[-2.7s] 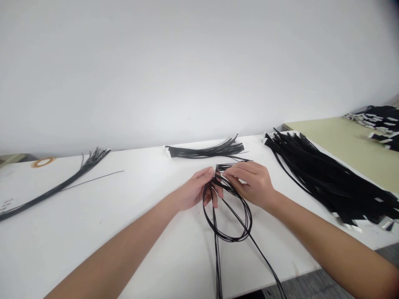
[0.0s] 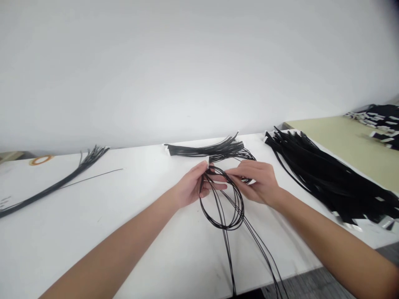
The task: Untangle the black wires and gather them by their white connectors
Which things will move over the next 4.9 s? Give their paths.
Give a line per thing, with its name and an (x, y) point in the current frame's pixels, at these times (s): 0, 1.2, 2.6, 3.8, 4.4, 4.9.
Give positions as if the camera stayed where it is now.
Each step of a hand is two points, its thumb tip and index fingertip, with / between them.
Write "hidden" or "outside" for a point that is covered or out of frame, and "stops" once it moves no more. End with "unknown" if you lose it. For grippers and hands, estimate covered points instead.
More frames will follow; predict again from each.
right hand: (231, 178)/(226, 177) (242, 164)/(251, 170) (239, 161)/(243, 166) (240, 160)/(244, 164) (242, 159)/(244, 164) (238, 164)/(237, 165)

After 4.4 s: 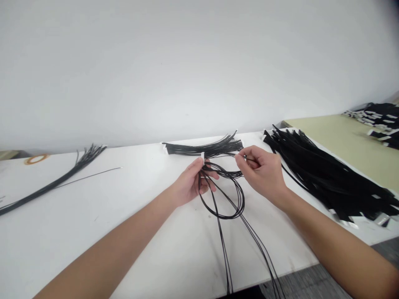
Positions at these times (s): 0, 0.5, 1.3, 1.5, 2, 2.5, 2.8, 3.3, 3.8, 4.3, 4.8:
looped black wire harness with white connectors: (222, 177) (223, 178) (224, 183) (224, 186) (224, 188) (224, 188) (218, 170) stops
left hand: (203, 157)/(209, 165) (206, 158)/(212, 167) (211, 163)/(216, 172) (213, 165)/(220, 175) (214, 165)/(220, 178) (214, 164)/(220, 178) (197, 153)/(205, 163) (196, 153)/(203, 164) (198, 152)/(205, 163) (196, 152)/(203, 163) (199, 154)/(206, 165)
right hand: (239, 158)/(242, 162) (236, 162)/(235, 164) (237, 162)/(228, 166) (229, 167)/(223, 170) (226, 171)/(221, 174) (225, 169)/(221, 172) (233, 162)/(230, 166) (222, 176)/(218, 181) (217, 185)/(211, 189) (226, 183)/(212, 184) (255, 146)/(260, 138)

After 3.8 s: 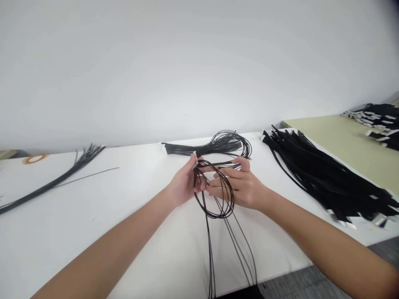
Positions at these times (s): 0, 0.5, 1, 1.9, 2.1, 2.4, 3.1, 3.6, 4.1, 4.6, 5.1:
looped black wire harness with white connectors: (216, 171) (215, 171) (215, 173) (215, 176) stops
right hand: (215, 186)/(209, 189) (223, 183)/(209, 184) (252, 146)/(257, 138) (233, 163)/(228, 166) (233, 164)/(228, 166) (232, 166)/(228, 167) (233, 167)/(228, 169) (234, 171)/(229, 175) (234, 172)/(230, 177) stops

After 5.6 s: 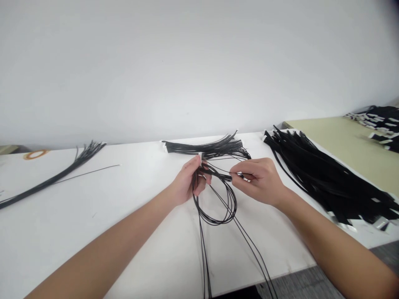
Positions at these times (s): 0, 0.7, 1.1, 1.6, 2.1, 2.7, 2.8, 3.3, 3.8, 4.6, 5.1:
looped black wire harness with white connectors: (217, 179) (217, 179) (218, 181) (219, 182) (219, 183) (220, 186) (220, 186) (221, 187) (219, 178) (214, 178) (218, 178)
left hand: (200, 154)/(207, 169) (203, 156)/(208, 171) (205, 159)/(209, 173) (206, 159)/(210, 173) (208, 161)/(212, 174) (210, 163)/(213, 177) (210, 164)/(214, 178) (211, 165)/(216, 179) (202, 155)/(208, 169) (199, 154)/(206, 166) (201, 155)/(208, 166)
right hand: (237, 173)/(234, 180) (234, 171)/(229, 173) (225, 171)/(223, 170) (225, 170)/(224, 171) (224, 169)/(227, 172) (221, 171)/(222, 177) (222, 171)/(222, 177) (222, 171)/(222, 177) (226, 164)/(227, 157) (217, 189)/(215, 189) (215, 189)/(205, 192)

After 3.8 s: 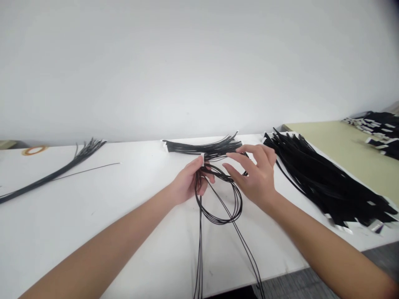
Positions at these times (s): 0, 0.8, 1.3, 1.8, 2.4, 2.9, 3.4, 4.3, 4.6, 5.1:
right hand: (227, 164)/(228, 158) (219, 189)/(216, 189) (216, 189)/(206, 191) unknown

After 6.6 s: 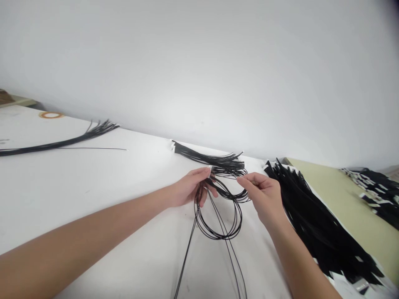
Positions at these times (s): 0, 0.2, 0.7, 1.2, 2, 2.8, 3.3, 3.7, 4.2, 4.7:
looped black wire harness with white connectors: (220, 194) (220, 193) (221, 192) (220, 200) (220, 201) (218, 181) (219, 178) stops
left hand: (212, 166)/(213, 179) (211, 166)/(213, 179) (211, 165)/(214, 178) (216, 174)/(218, 189) (216, 173)/(217, 190) (204, 160)/(209, 172) stops
right hand: (238, 178)/(241, 184) (237, 178)/(239, 185) (235, 180)/(235, 186) (228, 189)/(224, 191) (227, 188)/(223, 193) (230, 186)/(233, 189) (222, 195)/(213, 195) (223, 194)/(215, 195) (222, 195)/(214, 193) (242, 174)/(240, 171)

